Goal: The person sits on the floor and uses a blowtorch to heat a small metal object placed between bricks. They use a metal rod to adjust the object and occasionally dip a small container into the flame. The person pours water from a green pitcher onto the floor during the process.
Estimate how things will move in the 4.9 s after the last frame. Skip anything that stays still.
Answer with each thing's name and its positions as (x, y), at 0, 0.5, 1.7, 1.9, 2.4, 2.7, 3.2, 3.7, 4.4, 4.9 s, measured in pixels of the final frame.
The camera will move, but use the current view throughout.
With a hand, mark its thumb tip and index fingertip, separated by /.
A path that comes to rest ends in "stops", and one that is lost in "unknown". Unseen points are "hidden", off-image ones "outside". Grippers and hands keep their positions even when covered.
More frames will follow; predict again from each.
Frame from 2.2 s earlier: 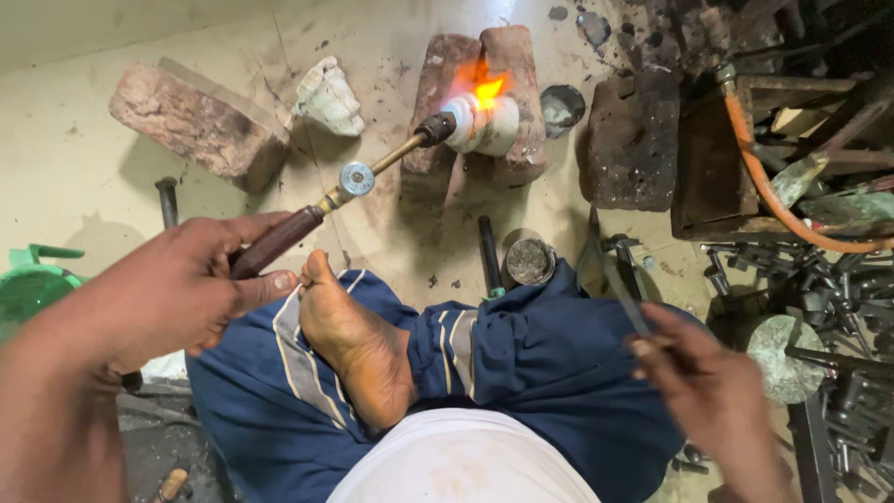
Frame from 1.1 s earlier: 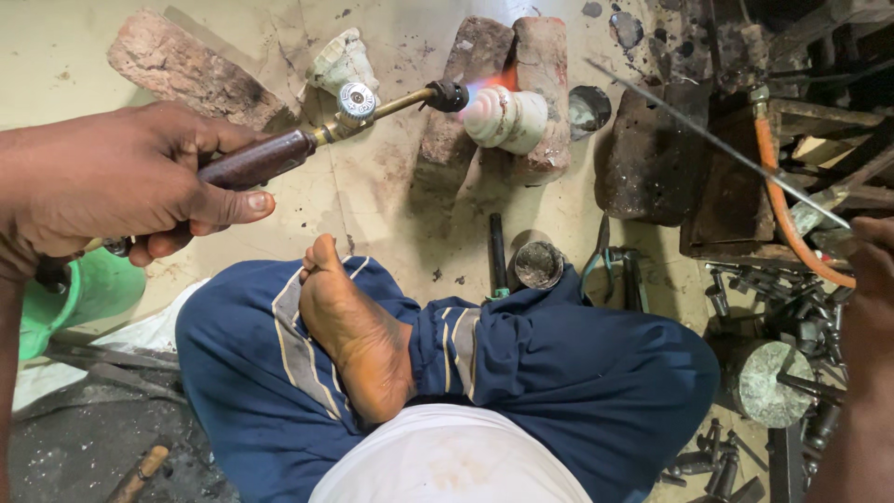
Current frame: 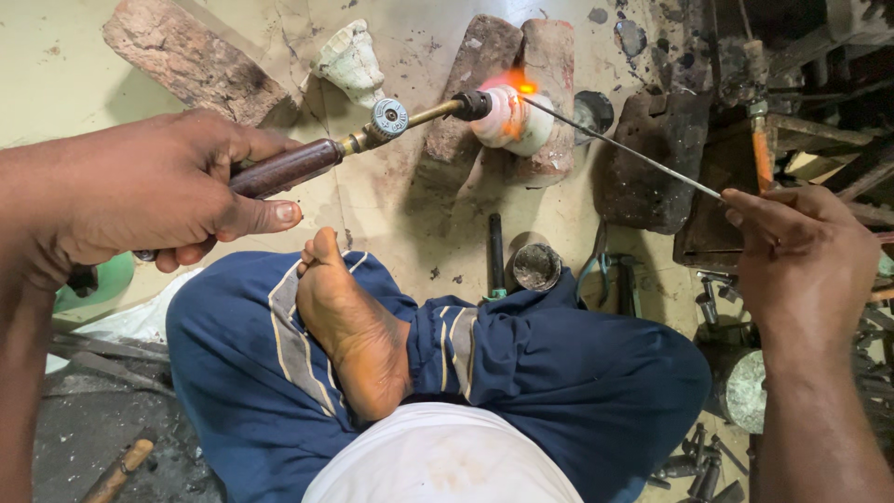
brass blowtorch with brown handle: (358, 141) (358, 154) (344, 151) (343, 154) (360, 159) (365, 154) (370, 159) (367, 155) (374, 167) (374, 160)
long thin metal rod: (631, 151) (626, 157) (612, 155) (610, 158) (623, 162) (625, 158) (630, 159) (622, 161) (623, 172) (624, 162)
left hand: (309, 216)/(303, 197) (307, 230)/(300, 205) (294, 226)/(290, 205) (293, 230)/(290, 206) (308, 239)/(301, 212) (317, 231)/(308, 203) (320, 236)/(315, 200) (317, 233)/(313, 196) (325, 244)/(323, 202) (326, 237)/(319, 199)
right hand: (751, 220)/(737, 206) (746, 224)/(736, 215) (732, 231)/(723, 211) (732, 239)/(722, 216) (738, 236)/(730, 216) (739, 229)/(729, 218) (744, 233)/(734, 220) (730, 231)/(726, 220) (726, 249)/(727, 232) (727, 229)/(723, 216)

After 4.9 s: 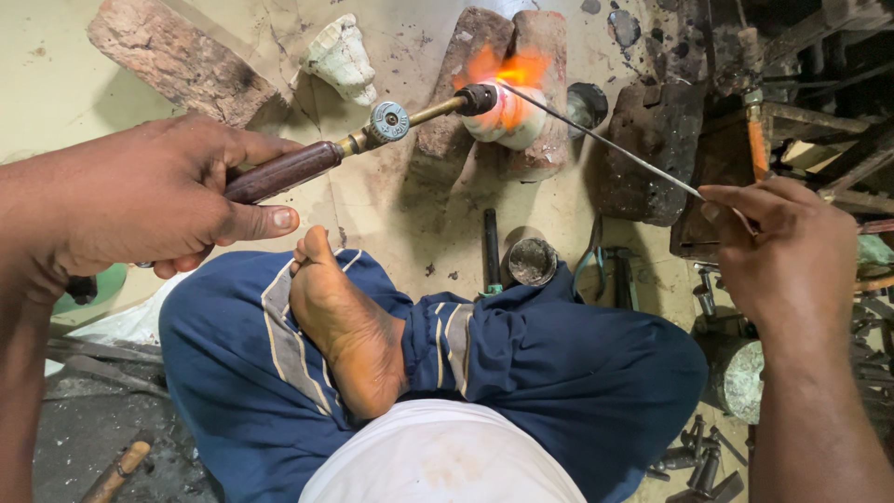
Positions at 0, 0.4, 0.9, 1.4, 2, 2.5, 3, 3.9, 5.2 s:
brass blowtorch with brown handle: (355, 144) (372, 145) (330, 126) (328, 127) (298, 103) (264, 58) (268, 47) (363, 23) outside
long thin metal rod: (612, 145) (639, 137) (587, 146) (577, 144) (557, 133) (547, 82) (545, 55) (643, 17) outside
left hand: (306, 223)/(299, 185) (312, 228)/(316, 173) (273, 219)/(279, 148) (268, 214)/(280, 151) (237, 189)/(242, 120) (203, 155)/(218, 87) (212, 133)/(218, 73) (306, 118)/(321, 63) (369, 80)/(375, 34)
right hand: (716, 210)/(711, 197) (754, 221)/(749, 195) (686, 217)/(678, 194) (673, 217)/(664, 194) (654, 203)/(644, 183) (648, 151)/(639, 127) (657, 121)/(645, 98) (791, 36)/(775, 36) outside

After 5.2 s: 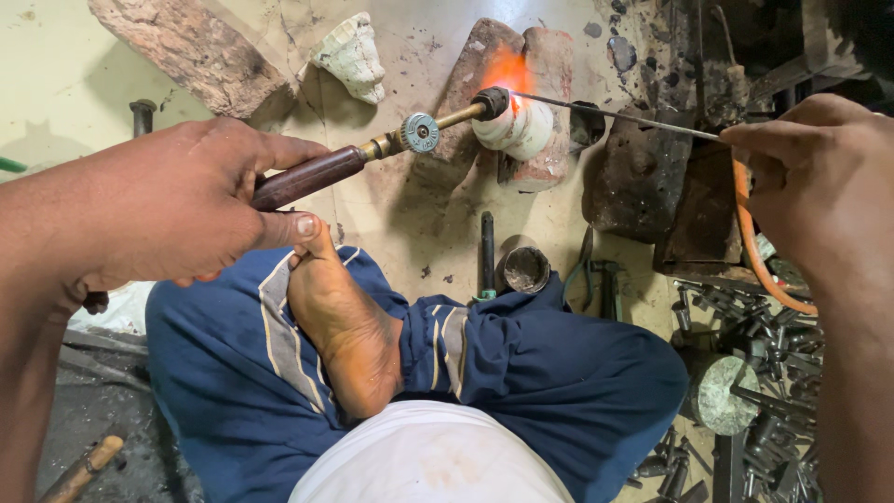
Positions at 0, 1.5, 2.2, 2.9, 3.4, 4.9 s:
brass blowtorch with brown handle: (379, 147) (341, 168) (336, 167) (335, 168) (330, 165) (293, 162)
long thin metal rod: (629, 117) (588, 173) (566, 174) (565, 176) (560, 174) (534, 167)
left hand: (314, 236)/(326, 178) (278, 258)/(295, 186) (270, 250)/(282, 188) (264, 250)/(282, 189) (258, 248)/(275, 185) (224, 243)/(236, 176)
right hand: (762, 157)/(740, 136) (680, 247)/(675, 224) (651, 240)/(646, 221) (651, 241)/(645, 222) (644, 245)/(641, 226) (621, 232)/(617, 219)

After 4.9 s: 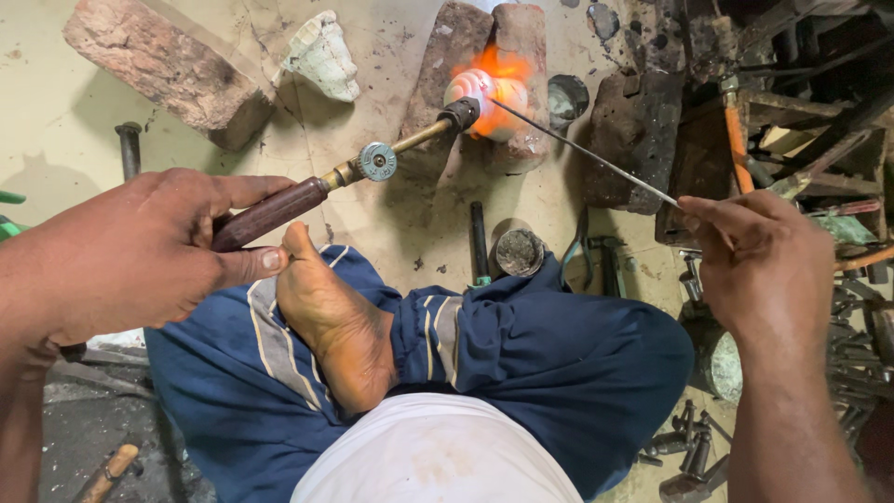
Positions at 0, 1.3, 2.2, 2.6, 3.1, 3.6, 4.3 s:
brass blowtorch with brown handle: (342, 175) (282, 149) (284, 159) (281, 165) (282, 173) (284, 178) (273, 174)
long thin metal rod: (594, 156) (560, 141) (556, 135) (554, 140) (557, 154) (553, 151) (549, 145)
left hand: (280, 269)/(284, 195) (221, 259)/(229, 172) (225, 258)/(232, 188) (225, 259)/(234, 191) (227, 268)/(235, 200) (216, 274)/(227, 200) (208, 269)/(228, 196)
right hand: (702, 221)/(695, 206) (666, 209)/(656, 186) (672, 204)/(660, 184) (673, 209)/(661, 186) (661, 214)/(660, 199) (660, 207)/(655, 194) (664, 214)/(653, 189)

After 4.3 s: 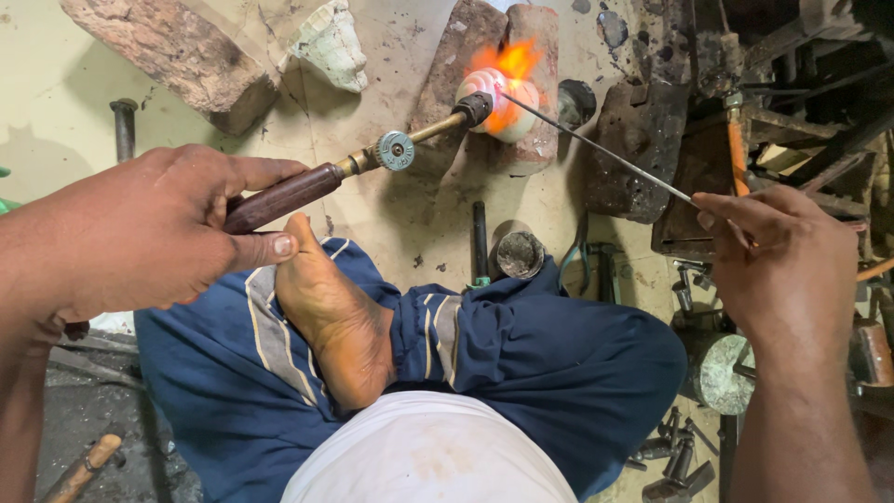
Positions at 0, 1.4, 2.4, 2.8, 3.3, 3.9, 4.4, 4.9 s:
brass blowtorch with brown handle: (356, 163) (342, 159) (340, 152) (350, 164) (351, 159) (343, 177) (167, 112) (234, 232)
long thin metal rod: (609, 154) (601, 142) (609, 138) (613, 144) (615, 141) (641, 153) (613, 289) (476, 288)
left hand: (292, 256)/(304, 182) (285, 254)/(289, 183) (284, 251)/(291, 178) (283, 256)/(297, 186) (296, 253)/(300, 181) (287, 269)/(288, 198) (175, 252)/(147, 157) (202, 330)/(187, 249)
right hand: (722, 227)/(713, 203) (716, 216)/(704, 193) (718, 217)/(715, 194) (721, 216)/(717, 198) (725, 210)/(716, 190) (749, 229)/(747, 215) (649, 344)/(642, 336) (510, 368)/(504, 335)

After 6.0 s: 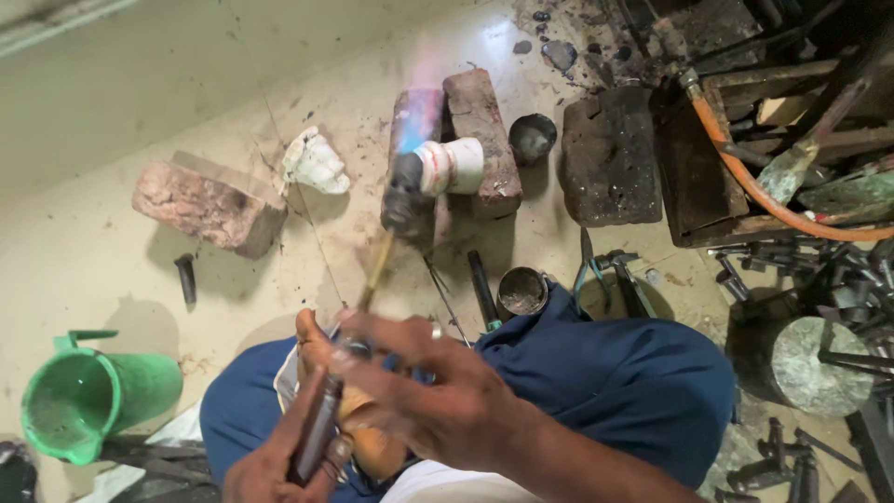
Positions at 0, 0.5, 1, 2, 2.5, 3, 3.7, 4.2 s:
brass blowtorch with brown handle: (349, 342) (333, 350) (319, 329) (328, 289) (365, 266) (381, 252) (397, 249) (401, 251)
flat metal tweezers: hidden hidden hidden (680, 222) (551, 174) (539, 167) (545, 124) (548, 122)
left hand: (345, 439)/(314, 358) (343, 429)/(312, 381) (339, 398)/(304, 350) (345, 359)/(324, 315) (376, 334)/(351, 291) (393, 318)/(373, 276) (403, 324)/(383, 280) (408, 325)/(383, 277)
right hand: (358, 423)/(347, 362) (357, 382)/(352, 317) (599, 275)/(628, 271) (707, 257)/(704, 239) (562, 187)/(557, 176) (555, 188)/(549, 177) (564, 143)/(559, 137) (570, 141)/(563, 139)

